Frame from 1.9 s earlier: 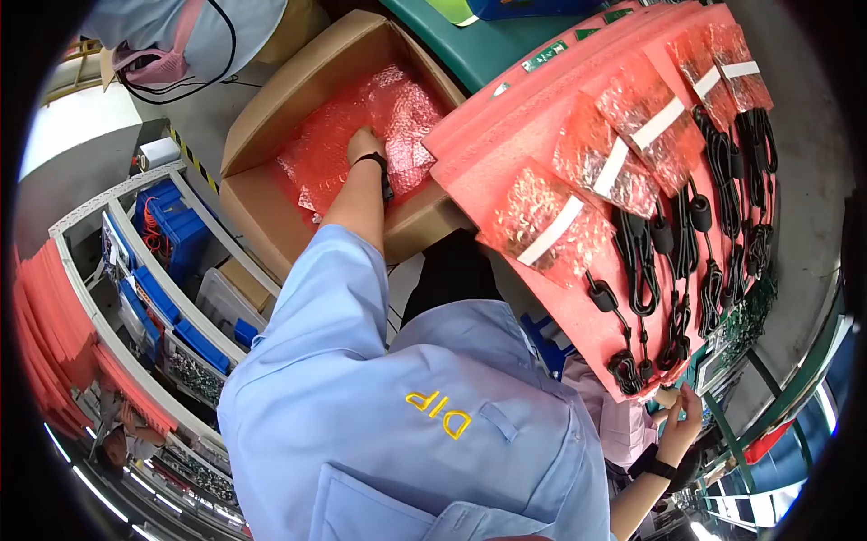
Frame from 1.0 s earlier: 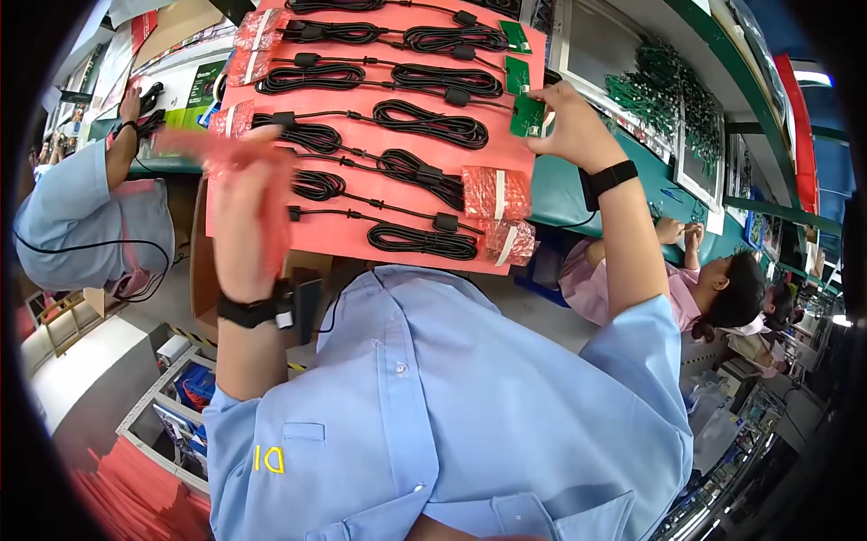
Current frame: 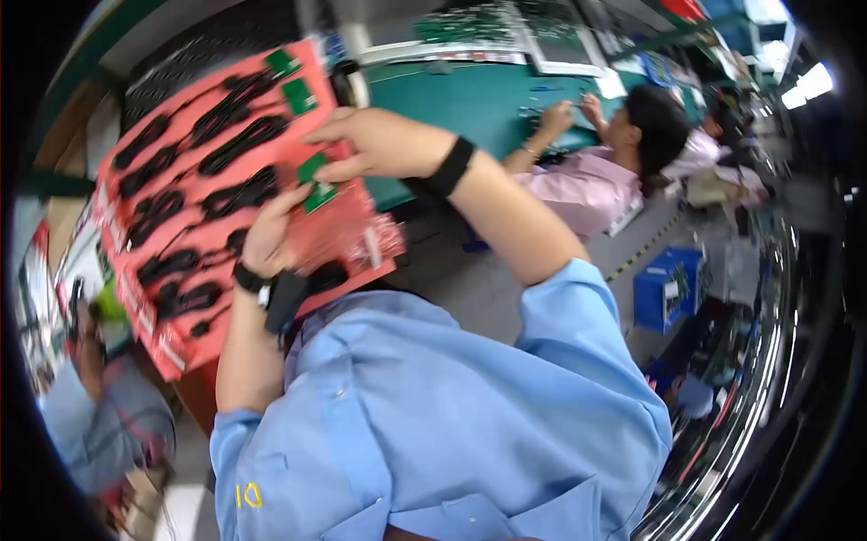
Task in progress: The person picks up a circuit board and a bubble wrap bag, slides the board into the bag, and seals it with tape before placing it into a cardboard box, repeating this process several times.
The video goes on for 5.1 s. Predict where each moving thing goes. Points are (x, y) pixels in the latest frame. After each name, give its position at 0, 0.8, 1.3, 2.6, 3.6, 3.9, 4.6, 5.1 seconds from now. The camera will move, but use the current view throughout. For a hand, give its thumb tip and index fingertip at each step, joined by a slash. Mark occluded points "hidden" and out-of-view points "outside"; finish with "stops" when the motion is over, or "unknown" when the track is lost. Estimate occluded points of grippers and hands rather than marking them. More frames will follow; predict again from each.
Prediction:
pink bubble wrap bag: (329, 210) (312, 172) (315, 188) (309, 163) (329, 176) stops
pink bubble wrap bag: hidden hidden hidden hidden hidden hidden (203, 367) (159, 263)
left hand: (306, 185)/(330, 180) (305, 182)/(329, 169) (300, 174)/(327, 162) (326, 178)/(334, 167) (186, 306)/(185, 268) (206, 361)/(203, 364) (212, 371)/(212, 367) (162, 281)/(158, 257)
right hand: (325, 182)/(307, 140) (330, 172)/(348, 116) (349, 173)/(334, 174) (332, 165)/(338, 126) (374, 162)/(342, 129) (380, 129)/(366, 101) (357, 110)/(354, 100) (324, 105)/(304, 73)

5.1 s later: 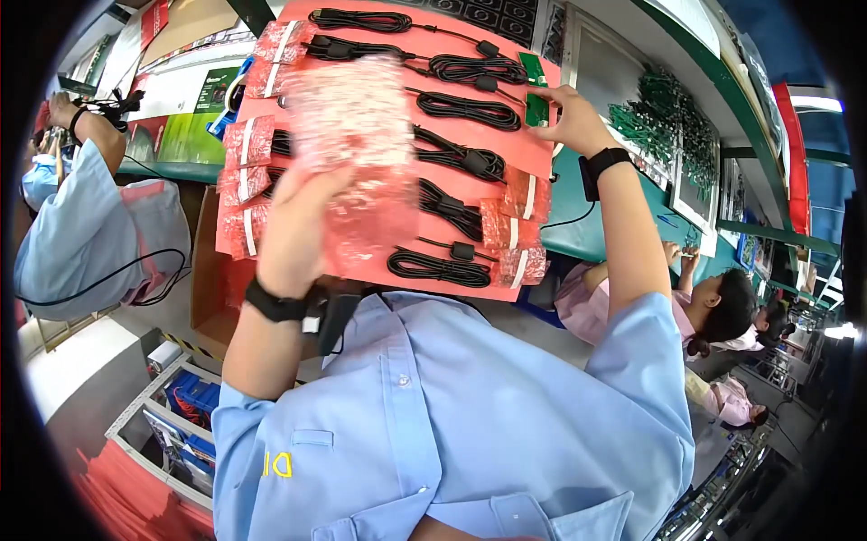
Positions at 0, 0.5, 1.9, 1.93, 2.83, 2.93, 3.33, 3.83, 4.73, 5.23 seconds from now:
green circuit board with cable: (538, 110) (531, 140) hidden hidden hidden hidden hidden hidden hidden hidden
pink bubble wrap bag: (352, 151) (532, 170) (533, 144) (534, 143) (545, 137) (540, 137) (535, 135) (527, 132) (531, 124) hidden
strip of white tape: hidden hidden hidden hidden hidden (575, 176) (545, 142) (535, 147) hidden hidden
left hand: (343, 171)/(352, 144) (509, 137)/(536, 146) (518, 126)/(537, 131) (517, 128)/(536, 133) (517, 133)/(525, 134) (519, 133)/(526, 131) (520, 136)/(527, 128) (521, 136)/(526, 130) (533, 154)/(526, 151) (236, 245)/(234, 240)
right hand: (537, 129)/(537, 91) (531, 163)/(532, 112) (559, 146)/(545, 141) (561, 146)/(547, 142) (553, 192)/(555, 193) (569, 182)/(567, 183) (541, 143)/(543, 127) (534, 151)/(552, 144) (538, 155)/(532, 107) (585, 160)/(582, 122)

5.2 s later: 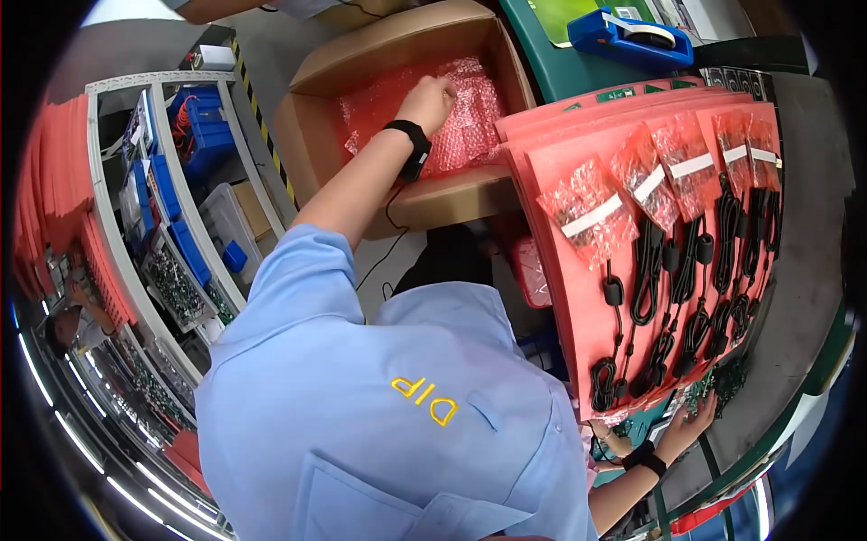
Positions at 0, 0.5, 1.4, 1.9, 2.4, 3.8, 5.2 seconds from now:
pink bubble wrap bag: hidden (457, 105) (717, 450) (689, 447) (735, 427) (742, 413) (729, 400)
left hand: (443, 90)/(445, 83) (453, 109)/(451, 105) (704, 406)/(704, 400) (686, 403)/(684, 404) (720, 358)/(720, 361) (730, 352)/(726, 360) (720, 348)/(717, 349)
right hand: (689, 404)/(713, 391) (681, 416)/(694, 402) (742, 347)/(766, 331) (756, 356)/(783, 350) (746, 386)/(757, 355) (734, 366)/(741, 356) (685, 386)/(684, 377)

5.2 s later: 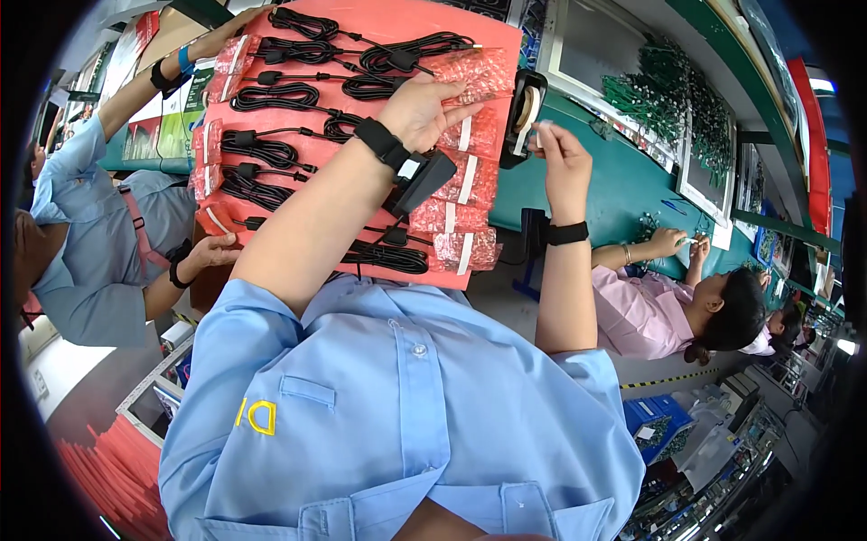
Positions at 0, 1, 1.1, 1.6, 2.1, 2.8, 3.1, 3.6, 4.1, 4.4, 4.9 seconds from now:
green circuit board with cable: hidden hidden hidden hidden (212, 241) (226, 217) (232, 217) (241, 218) (225, 219) (223, 266) (214, 171)
pink bubble wrap bag: (471, 76) (454, 92) (455, 93) (357, 221) hidden hidden hidden hidden hidden hidden hidden
pink bubble wrap bag: hidden hidden hidden hidden hidden hidden hidden (255, 226) (191, 233) (224, 236) (236, 220)
strip of white tape: (538, 130) (454, 92) (454, 96) (359, 218) hidden hidden hidden hidden hidden hidden hidden
left hand: (462, 77)/(471, 79) (473, 78)/(478, 78) (474, 81)/(476, 81) (300, 259)/(311, 194) (187, 345)/(186, 332) (261, 297)/(262, 291) (266, 248)/(265, 244) (249, 227)/(248, 220) (197, 245)/(190, 236) (223, 243)/(217, 213) (231, 218)/(240, 198)
right hand: (540, 133)/(537, 130) (480, 103)/(466, 64) (481, 104)/(466, 58) (547, 100)/(555, 68) (435, 220)/(439, 197) (256, 200)/(246, 190) (267, 202)/(259, 192) (275, 223)/(271, 212) (263, 220)/(260, 211) (257, 252)/(249, 244) (250, 185)/(250, 180)

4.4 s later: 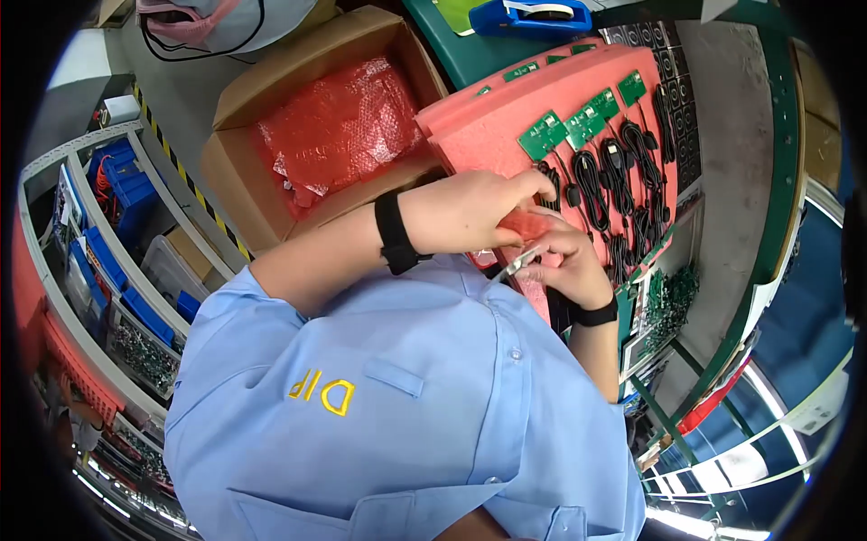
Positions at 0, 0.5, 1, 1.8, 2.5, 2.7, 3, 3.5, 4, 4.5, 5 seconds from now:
green circuit board with cable: (519, 264) (598, 180) (509, 178) (520, 183) hidden hidden hidden hidden hidden hidden hidden
pink bubble wrap bag: (530, 225) (509, 189) (504, 176) (506, 178) (516, 209) (512, 208) (519, 198) (484, 158) (493, 162) (531, 186) (497, 187)
strip of white tape: hidden hidden hidden hidden hidden hidden hidden hidden hidden (559, 218) (508, 185)
left hand: (515, 224)/(537, 190) (513, 187)/(529, 174) (496, 157)/(519, 163) (514, 187)/(526, 154) (510, 203)/(506, 197) (515, 192)/(510, 186) (515, 185)/(512, 171) (492, 152)/(494, 140) (504, 156)/(505, 138) (524, 191)/(528, 177) (491, 182)/(496, 176)
right hand: (526, 261)/(532, 251) (569, 199)/(573, 195) (517, 196)/(518, 188) (511, 196)/(537, 156) (524, 205)/(526, 191) (523, 200)/(522, 189) (539, 207)/(541, 196) (610, 278)/(603, 277) (581, 282)/(579, 283) (565, 231)/(589, 190) (513, 200)/(540, 166)

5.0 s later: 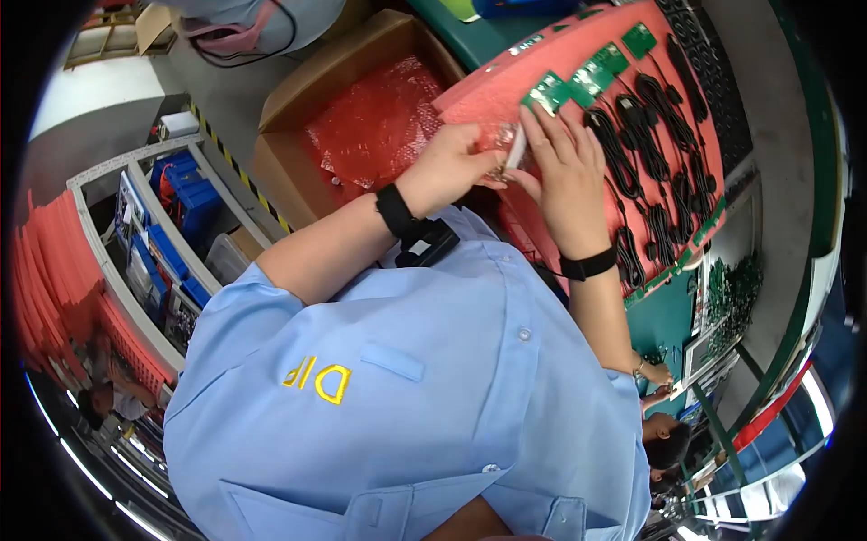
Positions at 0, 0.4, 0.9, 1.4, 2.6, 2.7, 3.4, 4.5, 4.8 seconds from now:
green circuit board with cable: (546, 93) (546, 93) (546, 93) (559, 99) (532, 136) (529, 135) hidden hidden hidden
pink bubble wrap bag: hidden hidden (399, 109) (398, 70) (527, 149) (527, 146) (533, 161) (516, 122) (538, 128)
strip of white tape: hidden hidden hidden hidden hidden hidden hidden (652, 273) (692, 303)
left hand: (501, 149)/(509, 144) (397, 110)/(393, 111) (406, 122)/(400, 123) (378, 87)/(379, 87) (518, 132)/(538, 120) (517, 132)/(537, 121) (517, 122)/(538, 124) (514, 117)/(519, 117) (530, 127)/(538, 118)
right hand: (524, 164)/(540, 123) (520, 159)/(530, 121) (591, 164)/(593, 144) (588, 128)/(589, 121) (550, 193)/(553, 180) (543, 201)/(546, 187) (558, 167)/(552, 161) (643, 278)/(638, 274) (687, 301)/(686, 294)

